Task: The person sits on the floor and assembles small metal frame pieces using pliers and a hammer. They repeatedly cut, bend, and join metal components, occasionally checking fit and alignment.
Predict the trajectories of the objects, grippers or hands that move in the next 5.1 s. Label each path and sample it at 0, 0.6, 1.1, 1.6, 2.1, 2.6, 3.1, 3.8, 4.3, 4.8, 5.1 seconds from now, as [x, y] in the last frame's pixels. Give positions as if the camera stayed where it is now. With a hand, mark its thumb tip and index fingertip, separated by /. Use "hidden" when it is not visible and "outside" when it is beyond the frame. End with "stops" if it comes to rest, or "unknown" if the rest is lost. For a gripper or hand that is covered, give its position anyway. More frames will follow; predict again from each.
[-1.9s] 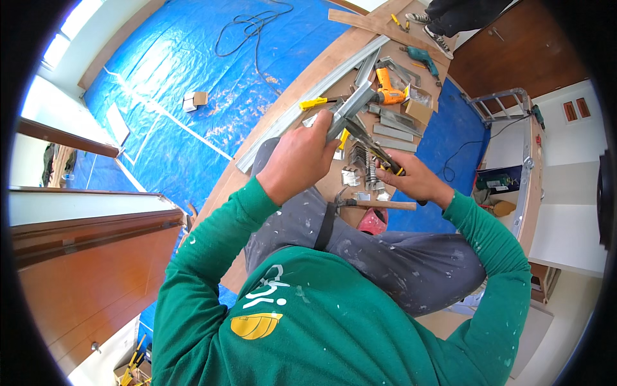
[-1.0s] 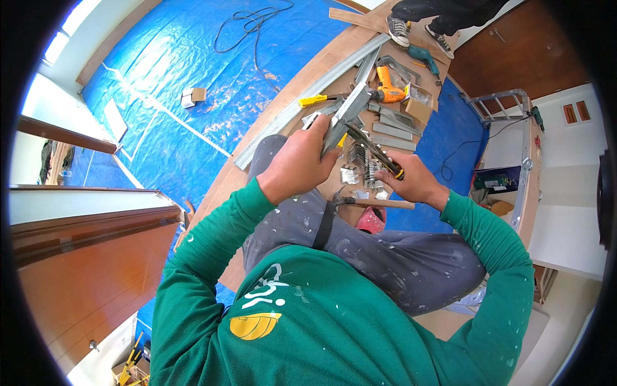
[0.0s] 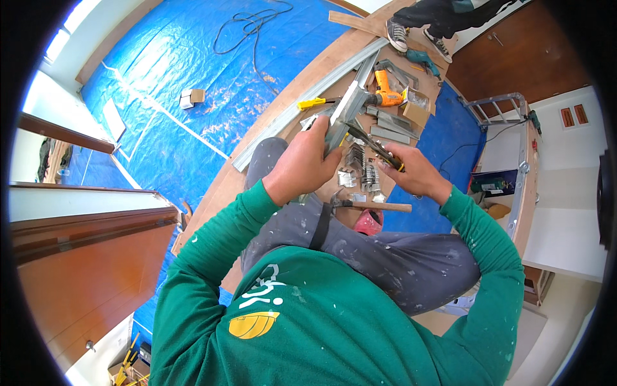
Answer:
galvanized metal channel piece: [341, 118] [347, 119] [344, 111] [342, 111] [336, 108] [331, 113] [346, 122] [376, 111] [393, 81] [397, 89] [392, 108]
yellow and black tin snips: [373, 145] [377, 144] [376, 139] [378, 140] [383, 158] [342, 209] [346, 205] [353, 208] stops
left hand: [344, 151]/[329, 135] [350, 151]/[335, 137] [343, 142]/[330, 123] [350, 140]/[334, 123] [348, 140]/[333, 118] [349, 141]/[336, 118] [359, 134]/[353, 125] [375, 119]/[361, 123] [394, 86]/[380, 91] [403, 91]/[396, 100] [402, 103]/[398, 107]
right hand: [381, 166]/[383, 157] [378, 166]/[386, 159] [375, 164]/[379, 150] [380, 168]/[380, 143] [397, 184]/[391, 162] [344, 222]/[349, 194] [351, 208]/[355, 183] [391, 103]/[401, 95] [406, 75]/[417, 73] [414, 75]/[422, 71] [413, 79]/[420, 75]

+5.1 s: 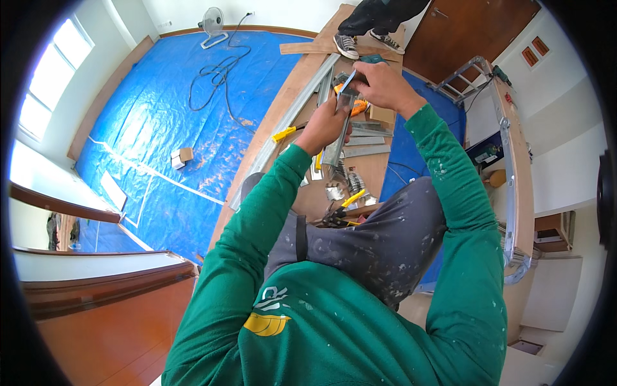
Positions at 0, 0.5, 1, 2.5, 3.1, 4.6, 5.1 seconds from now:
galvanized metal channel piece: [342, 114] [336, 127] [351, 133] [363, 122] [315, 102] [331, 84] [351, 52]
left hand: [349, 106]/[348, 112] [343, 116]/[347, 119] [360, 133]/[361, 135] [366, 110]/[371, 109] [306, 84]/[313, 80] [328, 101]/[318, 75] [323, 35]/[331, 24]
right hand: [350, 82]/[356, 76] [344, 84]/[339, 81] [369, 45]/[341, 85] [387, 14]/[338, 28] [328, 134]/[317, 127] [332, 113]/[345, 109] [323, 91]/[338, 92]

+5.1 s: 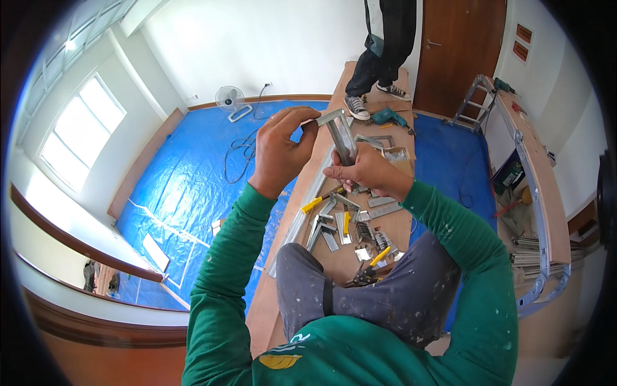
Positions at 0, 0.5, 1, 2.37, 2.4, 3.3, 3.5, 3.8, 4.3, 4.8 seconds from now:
galvanized metal channel piece: [339, 133] [330, 131] [324, 134] [361, 189] [357, 191] [323, 218] [321, 222] [322, 228] [322, 235] [329, 240]
claw hammer with wooden handle: [386, 268] [386, 268] [386, 268] [386, 268] [386, 268] [386, 268] [388, 264] [388, 273] [389, 275] [391, 280]
left hand: [311, 125]/[315, 113] [312, 108]/[315, 102] [303, 109]/[304, 103] [369, 198]/[360, 188] [366, 201]/[358, 190] [340, 225]/[339, 230] [340, 230]/[338, 236] [341, 236]/[336, 239] [337, 238]/[334, 233] [344, 248]/[342, 243]
right hand: [324, 172]/[339, 170] [311, 171]/[315, 163] [321, 160]/[316, 156] [381, 222]/[376, 197] [384, 224]/[378, 201] [392, 276]/[396, 270] [395, 273]/[397, 265] [395, 283]/[398, 278] [393, 287]/[396, 283] [396, 290]/[399, 288]

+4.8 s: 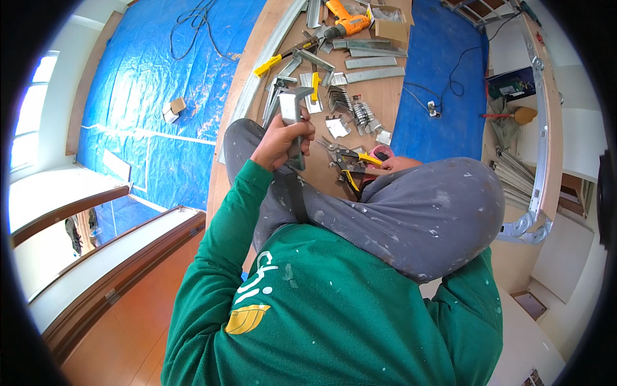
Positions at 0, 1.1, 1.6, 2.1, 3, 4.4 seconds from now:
galvanized metal channel piece: [291, 116] [324, 130] [326, 111] [331, 111] [346, 101] [388, 92]
claw hammer with wooden handle: [374, 171] [383, 164] [409, 120] [388, 78] [402, 91] [431, 125]
left hand: [313, 127]/[309, 118] [319, 139]/[320, 127] [336, 121]/[323, 128] [341, 123]/[329, 133] [347, 124]/[333, 128] [381, 97]/[379, 93]
right hand: [377, 179]/[380, 175] [388, 177]/[390, 171] [409, 138]/[413, 134] [400, 90]/[402, 86] [412, 105]/[415, 108] [415, 144]/[416, 147]

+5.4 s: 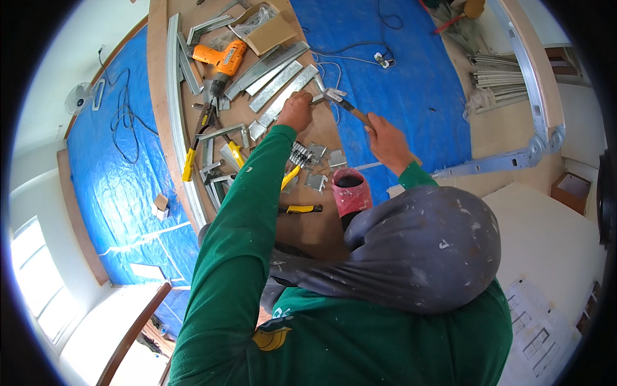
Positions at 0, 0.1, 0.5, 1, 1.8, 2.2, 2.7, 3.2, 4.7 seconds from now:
galvanized metal channel piece: [319, 96] [319, 97] [319, 97] [315, 96] [319, 100] [320, 100] [318, 101] [283, 134] [187, 266]
claw hammer with wooden handle: [358, 114] [359, 112] [358, 109] [366, 104] [359, 108] [358, 124] [364, 119] [344, 136] hidden
left hand: [313, 106]/[309, 104] [313, 107]/[309, 104] [313, 107]/[309, 103] [311, 103]/[306, 100] [313, 107]/[310, 104] [313, 106]/[310, 103] [314, 104]/[307, 99] [294, 127]/[297, 126] [197, 275]/[192, 263]
right hand: [368, 126]/[369, 114] [370, 125]/[371, 114] [368, 123]/[369, 110] [376, 120]/[378, 108] [369, 123]/[372, 110] [369, 136]/[370, 125] [366, 134]/[370, 132] [341, 147]/[347, 141] [307, 173]/[301, 162]

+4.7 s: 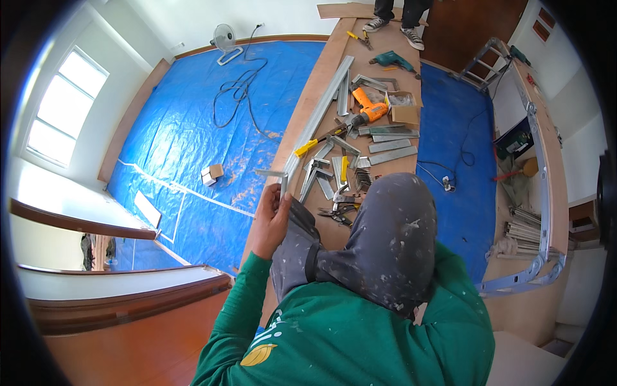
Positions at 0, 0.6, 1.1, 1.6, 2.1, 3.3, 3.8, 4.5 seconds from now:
galvanized metal channel piece: [282, 183] [269, 172] [310, 208] [325, 183] [356, 173] [312, 151] [284, 171] [282, 175]
claw hammer with wooden handle: hidden hidden hidden [347, 222] [347, 222] [347, 222] [351, 197] [289, 147]
left hand: [287, 194]/[284, 188] [286, 179]/[271, 169] [297, 196]/[318, 185] [332, 210]/[313, 171] [348, 195]/[344, 158] [328, 158]/[324, 157] [302, 177]/[301, 178] [299, 177]/[298, 181]
right hand: [374, 213]/[374, 203] [379, 156]/[378, 150] [325, 203]/[292, 156] [344, 198]/[330, 157] [377, 192]/[358, 152] [372, 170]/[367, 161] [366, 209]/[365, 201] [375, 146]/[375, 136]

